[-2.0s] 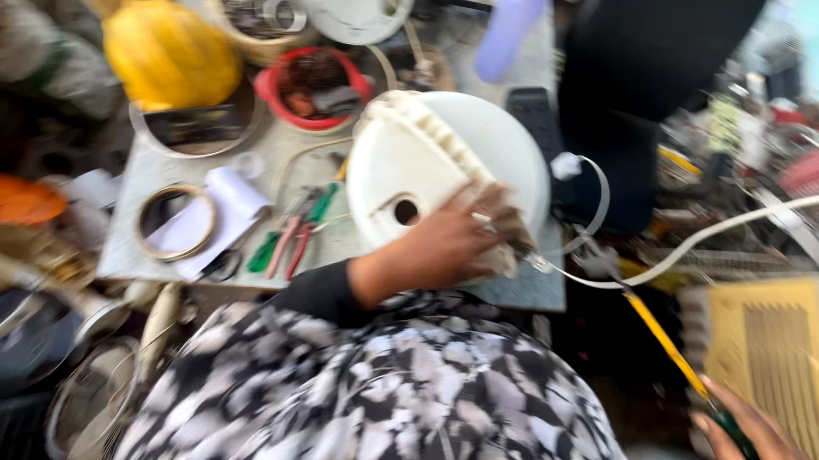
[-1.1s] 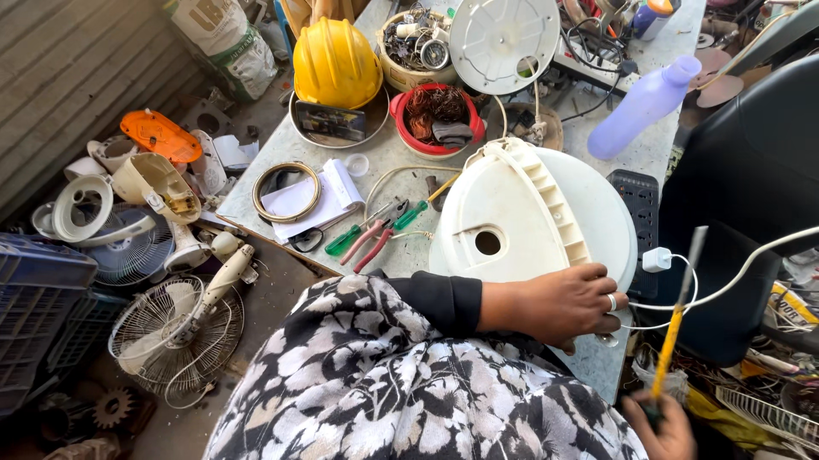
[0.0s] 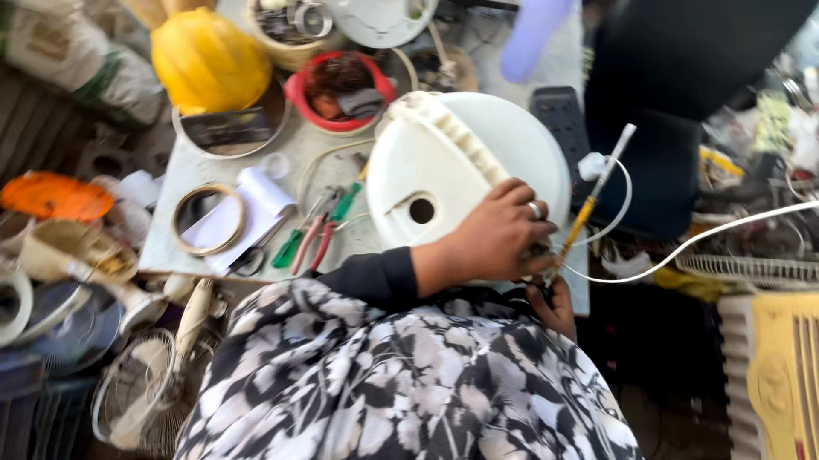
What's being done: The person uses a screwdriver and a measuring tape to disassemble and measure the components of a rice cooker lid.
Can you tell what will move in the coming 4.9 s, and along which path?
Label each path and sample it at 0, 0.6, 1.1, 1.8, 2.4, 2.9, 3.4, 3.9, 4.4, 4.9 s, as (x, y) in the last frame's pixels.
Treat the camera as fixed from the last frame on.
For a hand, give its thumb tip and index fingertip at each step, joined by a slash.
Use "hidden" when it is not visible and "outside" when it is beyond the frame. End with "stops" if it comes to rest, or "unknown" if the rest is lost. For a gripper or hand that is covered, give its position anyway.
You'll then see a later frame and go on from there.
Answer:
long yellow screwdriver with green handle: (584, 215) (601, 225) (604, 196) (616, 194) (605, 221) (600, 222) (597, 222) (596, 223) (570, 217) (500, 171)
white rice cooker lid: (468, 181) (468, 172) (469, 172) (465, 173) (464, 169) (463, 169) (463, 170) (465, 169) (468, 59) (414, 31)
left hand: (554, 262)/(550, 231) (570, 228)/(562, 204) (574, 263)/(571, 192) (507, 280)/(549, 207) (513, 257)/(543, 177) (506, 260)/(549, 189) (506, 264)/(548, 193) (503, 265)/(546, 186) (472, 126)/(488, 20) (409, 25)/outside
right hand: (534, 288)/(536, 275) (547, 296)/(551, 287) (550, 289)/(545, 266) (559, 279)/(553, 250) (561, 303)/(558, 275) (554, 299)/(550, 276) (553, 300)/(550, 276) (552, 298)/(549, 274) (545, 305)/(546, 271) (533, 260)/(520, 217)

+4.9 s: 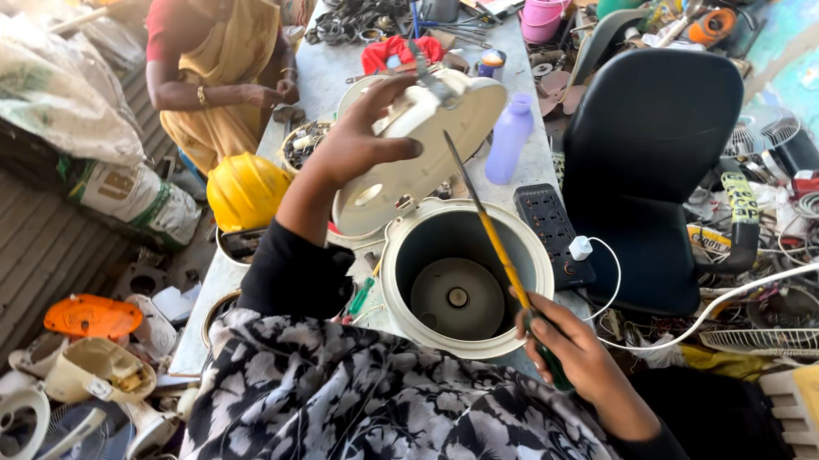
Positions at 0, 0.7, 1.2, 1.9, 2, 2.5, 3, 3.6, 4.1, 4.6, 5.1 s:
long yellow screwdriver with green handle: (499, 249) (491, 226) (503, 225) (528, 221) (535, 226) (567, 214) (551, 223) (532, 216) (522, 228) (519, 221) (525, 216)
left hand: (417, 150)/(415, 78) (411, 154)/(414, 86) (411, 156)/(413, 86) (411, 163)/(407, 95) (416, 169)/(411, 101) (454, 166)/(438, 103) (426, 163)/(419, 105) (413, 153)/(409, 98) (411, 156)/(411, 101) stops
right hand: (539, 324)/(523, 287) (546, 289)/(505, 272) (561, 276)/(513, 271) (599, 271)/(559, 252) (610, 278)/(569, 264) (613, 281)/(590, 255) (605, 306)/(590, 261) (578, 306)/(579, 235) (581, 294)/(539, 266) (583, 310)/(557, 253) (586, 307)/(582, 261)

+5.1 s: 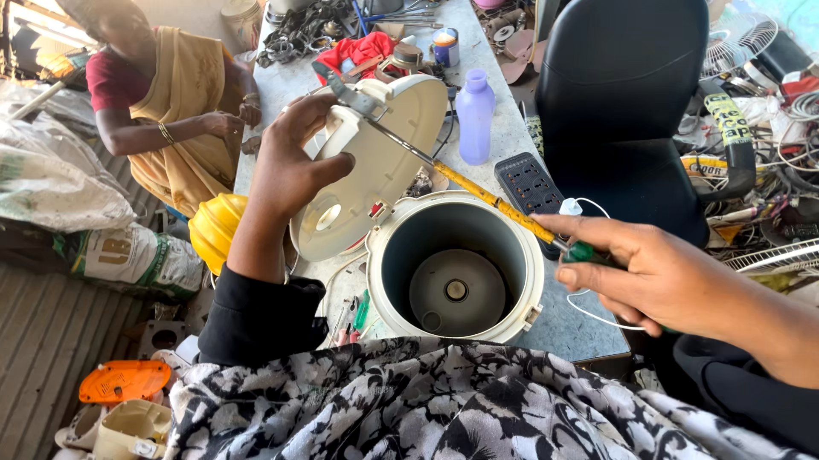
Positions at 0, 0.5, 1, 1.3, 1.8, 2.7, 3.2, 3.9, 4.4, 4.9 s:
long yellow screwdriver with green handle: (484, 194) (477, 200) (475, 198) (473, 186) (479, 207) (450, 187) (438, 182) stops
white rice cooker lid: (371, 164) (372, 160) (371, 163) (368, 164) (369, 169) (353, 152) stops
left hand: (347, 161)/(335, 102) (349, 156)/(335, 96) (345, 156)/(336, 98) (343, 157)/(331, 99) (346, 164)/(338, 103) (327, 127)/(330, 63) (334, 127)/(336, 63) (337, 123)/(336, 68) (339, 123)/(337, 70) (345, 123)/(334, 61)
right hand: (564, 274)/(554, 226) (536, 266)/(525, 222) (530, 250)/(513, 210) (552, 258)/(535, 197) (527, 256)/(497, 225) (500, 263)/(489, 205) (492, 258)/(480, 202) stops

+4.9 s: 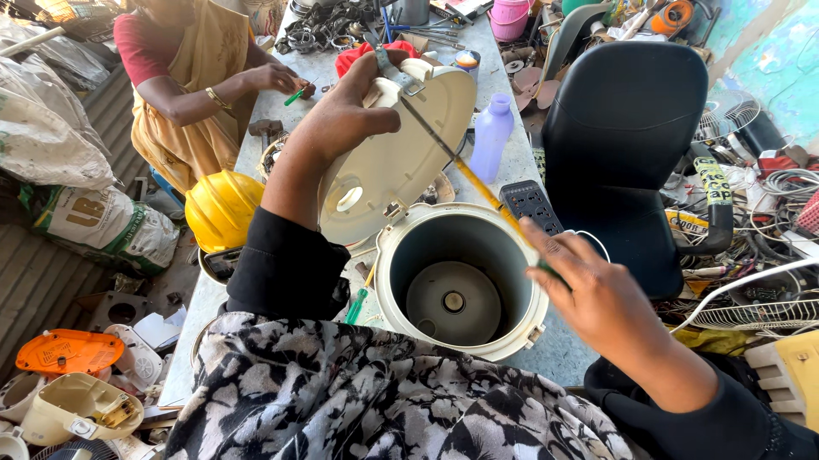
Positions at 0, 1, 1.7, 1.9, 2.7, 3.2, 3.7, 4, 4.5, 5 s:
long yellow screwdriver with green handle: (484, 190) (579, 185) (516, 171) (501, 182) (512, 181) (505, 216) (525, 187) (504, 198) (487, 229) (501, 211)
white rice cooker lid: (398, 153) (431, 137) (404, 145) (398, 151) (399, 158) (408, 163) (409, 163) (407, 166) (410, 164) (411, 154)
left hand: (398, 122)/(395, 60) (462, 130)/(441, 55) (411, 112)/(401, 48) (402, 119)/(385, 50) (392, 133)/(403, 71) (399, 147)/(405, 74) (400, 149)/(411, 79) (408, 144)/(391, 67) (404, 145)/(400, 69) (410, 135)/(393, 65)
right hand: (529, 276)/(526, 216) (610, 250)/(604, 212) (577, 257)/(571, 205) (554, 266)/(554, 203) (578, 254)/(580, 212) (557, 270)/(522, 283) (584, 256)/(585, 211) (553, 275)/(564, 227) (533, 284)/(505, 300) (545, 288)/(549, 252)

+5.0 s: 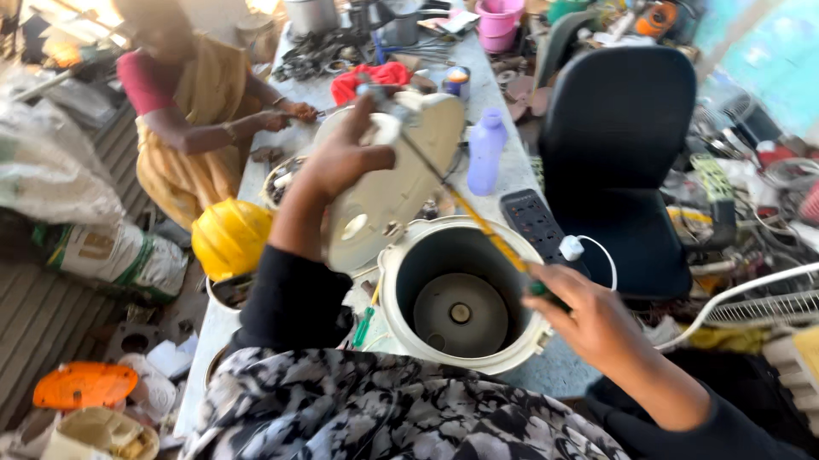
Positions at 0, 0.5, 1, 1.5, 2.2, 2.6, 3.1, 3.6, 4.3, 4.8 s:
long yellow screwdriver with green handle: (484, 226) (560, 220) (531, 237) (500, 230) (536, 231) (537, 242) (515, 249) (490, 245) (499, 230) (495, 246)
white rice cooker lid: (394, 176) (422, 168) (417, 175) (408, 188) (434, 169) (436, 170) (423, 169) (403, 186) (410, 194) (418, 194)
left hand: (392, 159)/(372, 94) (451, 172)/(428, 94) (444, 175)/(427, 98) (414, 172)/(392, 96) (460, 180)/(439, 96) (470, 175)/(447, 97) (458, 174)/(434, 94) (406, 169)/(390, 100) (406, 185)/(416, 113) (414, 184)/(405, 110)
right hand: (532, 298)/(533, 263) (586, 284)/(588, 263) (569, 330)/(563, 299) (554, 311)/(545, 280) (569, 290)/(564, 275) (561, 311)/(549, 296) (533, 346)/(530, 314) (525, 325)/(527, 281) (546, 298)/(544, 254) (545, 291)/(508, 286)

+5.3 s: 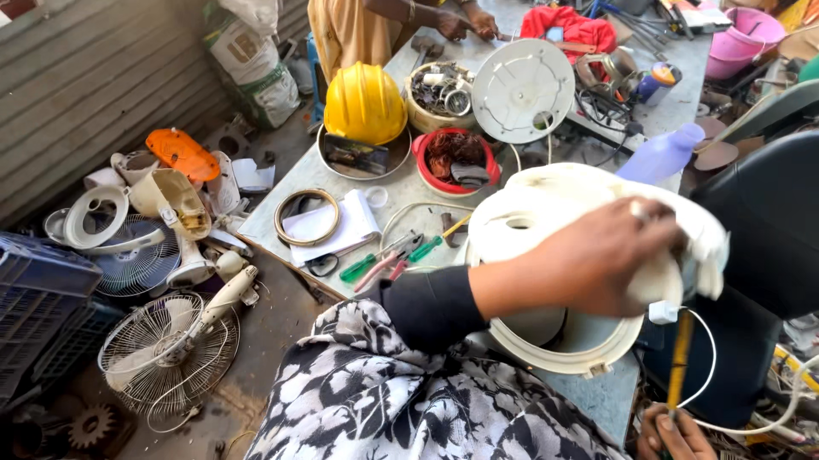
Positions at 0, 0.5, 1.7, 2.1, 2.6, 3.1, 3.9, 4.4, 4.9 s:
long yellow screwdriver with green handle: (681, 351) (653, 325) (659, 345) (662, 327) (670, 319) (649, 321) (599, 235) (610, 221) (640, 226)
white rice cooker lid: (591, 230) (546, 264) (585, 246) (581, 221) (579, 189) (585, 169) (557, 126) (562, 129) (560, 137)
left hand: (633, 305)/(684, 241) (567, 357)/(612, 331) (612, 333)/(647, 270) (635, 280)/(651, 212) (667, 224)/(673, 148) (659, 188)/(658, 118) (609, 39)/(568, 52) (617, 51)/(576, 57) (564, 119)/(576, 56)
right hand: (657, 414)/(643, 408) (621, 389)/(617, 387) (636, 380)/(626, 378) (633, 379)/(624, 375) (624, 376)/(609, 367) (601, 385)/(593, 376) (597, 341)/(610, 303) (605, 313)/(629, 279) (652, 342)/(687, 285)

